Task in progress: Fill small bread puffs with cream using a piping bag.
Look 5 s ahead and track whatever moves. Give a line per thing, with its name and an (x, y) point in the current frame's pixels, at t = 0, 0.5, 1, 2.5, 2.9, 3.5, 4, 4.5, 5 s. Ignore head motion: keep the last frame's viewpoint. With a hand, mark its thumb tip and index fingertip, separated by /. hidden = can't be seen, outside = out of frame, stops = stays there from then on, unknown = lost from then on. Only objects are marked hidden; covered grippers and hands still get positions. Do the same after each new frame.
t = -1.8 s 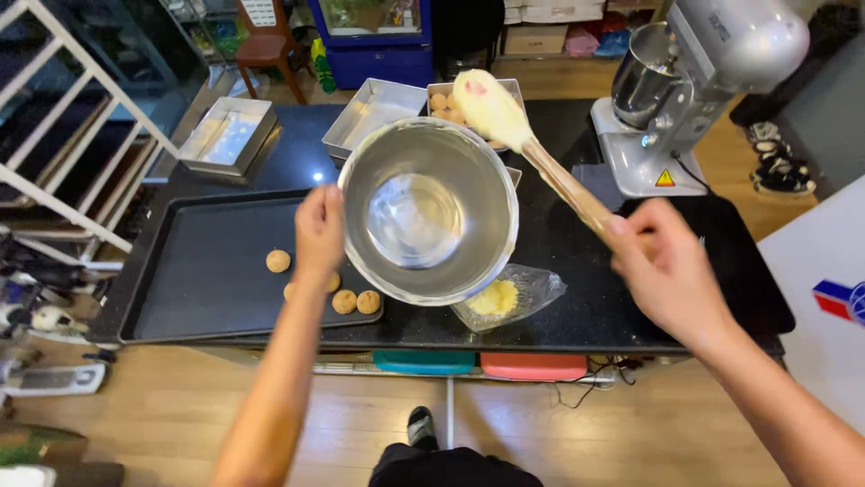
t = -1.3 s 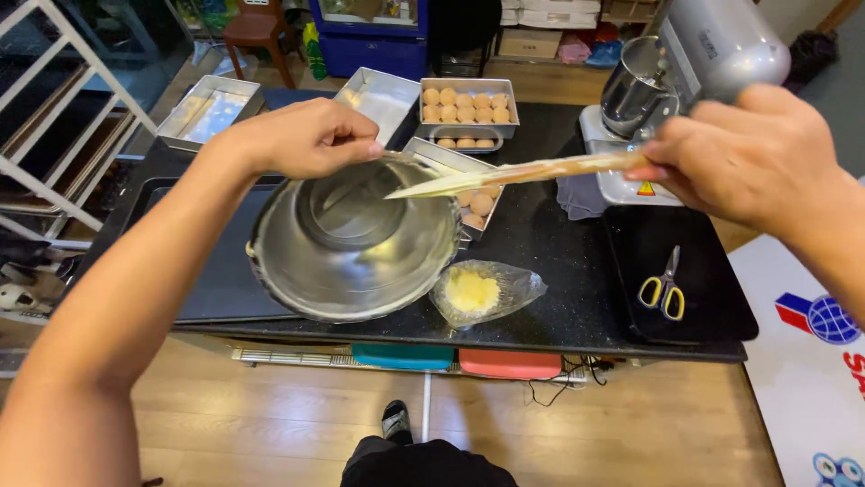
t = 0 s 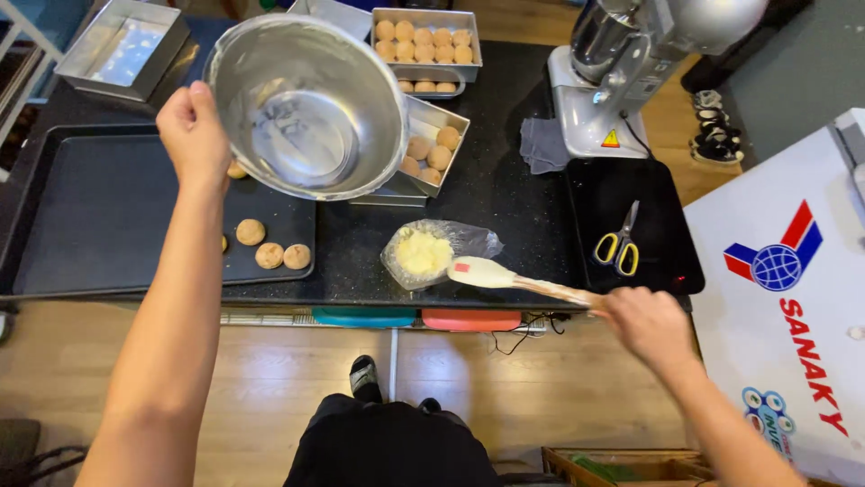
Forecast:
steel mixing bowl: (308, 108) (350, 108) (414, 97) (387, 67) (279, 66) (220, 62) (201, 71) (209, 79) (215, 80)
white spatula with wooden handle: (527, 283) (505, 182) (471, 275) (450, 96) (375, 97) (453, 162) (417, 177) (397, 145) (414, 139)
left hand: (201, 82)/(208, 120) (253, 98)/(266, 132) (343, 76)/(347, 104) (288, 44)/(294, 88) (179, 55)/(195, 98) (124, 53)/(146, 101) (97, 56)/(118, 107) (108, 63)/(129, 112) (106, 59)/(127, 108)
right hand: (592, 314)/(609, 305) (574, 248)/(599, 243) (524, 338)/(540, 338) (497, 168)/(514, 161) (446, 166)/(468, 149) (512, 209)/(520, 204) (483, 216)/(494, 200) (449, 188)/(467, 185) (457, 194)/(479, 182)

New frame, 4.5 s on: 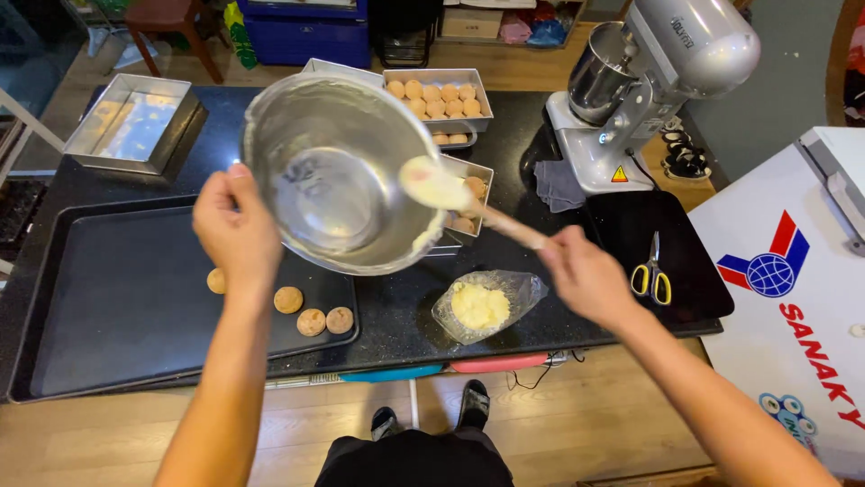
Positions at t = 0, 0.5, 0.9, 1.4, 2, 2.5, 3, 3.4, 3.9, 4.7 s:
steel mixing bowl: (343, 173) (348, 174) (352, 168) (348, 166) (421, 175) (435, 174) (572, 209) (572, 209) (560, 218) (560, 218)
white spatula with wooden handle: (484, 212) (501, 206) (501, 253) (537, 246) (500, 298) (562, 344) (664, 263) (634, 244) (558, 303) (565, 240)
left hand: (243, 165)/(254, 206) (240, 161)/(252, 203) (246, 154)/(256, 198) (245, 159)/(253, 201) (349, 170)/(336, 204) (365, 155)/(358, 184) (523, 180)/(513, 197) (517, 193)/(510, 210) (499, 195)/(495, 218) (420, 327)/(439, 327)
right hand: (541, 251)/(555, 246) (549, 256)/(568, 243) (581, 278)/(597, 268) (609, 288)/(616, 302) (600, 326)/(619, 339) (641, 388)/(655, 385) (718, 326)/(722, 340) (668, 305)/(671, 313) (624, 337)/(635, 328) (540, 295)/(522, 303)

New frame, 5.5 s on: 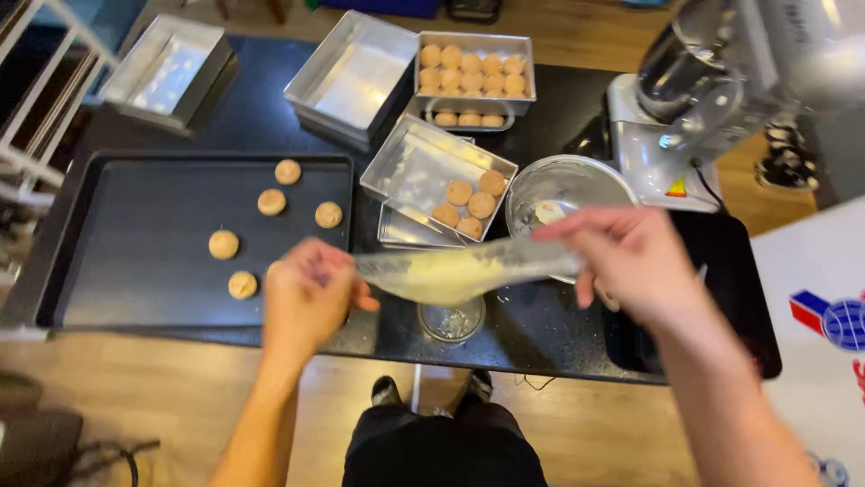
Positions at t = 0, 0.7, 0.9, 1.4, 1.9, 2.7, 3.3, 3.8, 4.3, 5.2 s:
clear piping bag of cream: (449, 273) (556, 194) (572, 192) (618, 161) (635, 177) (658, 228) (660, 247) (660, 237) (660, 228) (651, 231)
small bread puff: (242, 284) (242, 284) (242, 284) (242, 284) (242, 284) (242, 284) (242, 284) (250, 277) (257, 270) (560, 186)
left hand: (350, 262)/(350, 267) (696, 156)/(647, 108) (703, 180)/(657, 136) (681, 145)/(654, 90) (763, 131)/(743, 107) (636, 247)/(642, 218) (634, 273)/(646, 227) (282, 260)/(277, 247) (258, 260)/(251, 261) (557, 173)/(565, 160)
right hand: (568, 236)/(539, 237) (584, 170)/(577, 136) (570, 162)/(570, 127) (608, 152)/(587, 158) (655, 142)/(636, 128) (694, 208)/(647, 196) (700, 249)/(685, 233) unknown

